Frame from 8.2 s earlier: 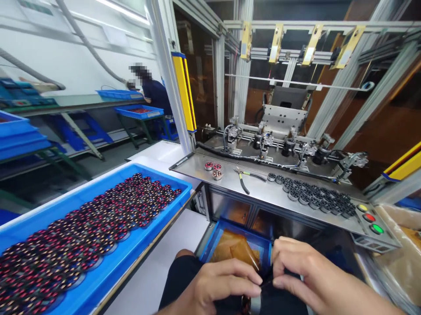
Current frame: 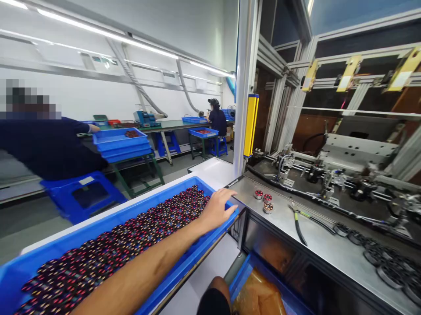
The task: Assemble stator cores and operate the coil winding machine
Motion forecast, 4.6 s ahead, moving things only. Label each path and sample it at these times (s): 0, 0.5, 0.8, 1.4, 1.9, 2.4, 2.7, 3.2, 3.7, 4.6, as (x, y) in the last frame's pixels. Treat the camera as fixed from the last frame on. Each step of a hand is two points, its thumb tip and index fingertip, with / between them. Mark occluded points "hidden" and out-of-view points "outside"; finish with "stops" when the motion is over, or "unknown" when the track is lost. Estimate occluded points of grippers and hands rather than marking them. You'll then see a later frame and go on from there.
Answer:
stator with red windings: (259, 194) (261, 198) (262, 209) outside outside outside outside outside outside outside
left hand: (236, 205)/(238, 195) (264, 193)/(264, 190) (264, 209)/(259, 188) outside outside outside outside outside outside outside

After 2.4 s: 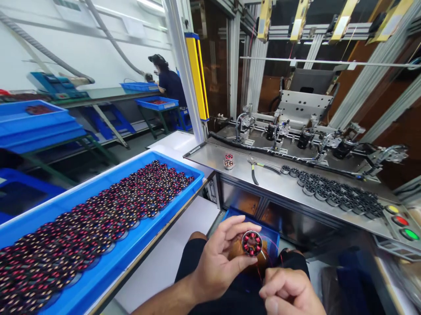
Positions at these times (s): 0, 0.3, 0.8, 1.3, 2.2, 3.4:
stator with red windings: (252, 243) (260, 261) (254, 257) (260, 260) (258, 264) (257, 268)
left hand: (254, 258)/(243, 218) (258, 281)/(259, 235) (259, 283)/(249, 230) (260, 279)/(258, 240) (267, 276)/(266, 250) (264, 289)/(268, 257)
right hand: (269, 307)/(263, 302) (277, 266)/(275, 283) (270, 305)/(270, 312) (277, 261)/(277, 275) (278, 257)/(271, 270) (275, 276)/(272, 285)

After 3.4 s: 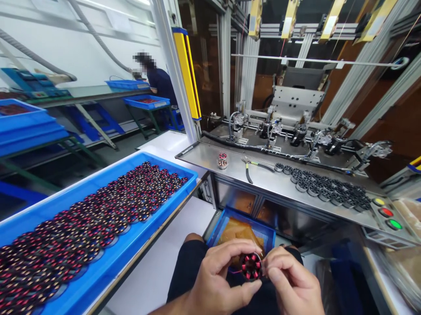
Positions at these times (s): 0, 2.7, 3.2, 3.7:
stator with red windings: (251, 266) (260, 255) (264, 270) (262, 266)
left hand: (258, 286)/(261, 255) (249, 274)/(261, 256) (257, 280)/(263, 264) (264, 291)/(253, 261)
right hand: (269, 272)/(266, 281) (277, 264)/(272, 269) unknown

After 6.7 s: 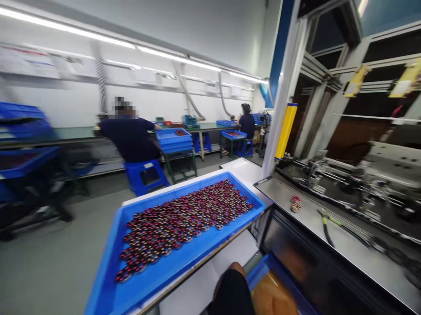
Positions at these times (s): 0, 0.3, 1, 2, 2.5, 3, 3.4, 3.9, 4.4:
stator with red windings: hidden outside outside outside outside outside outside outside (305, 289)

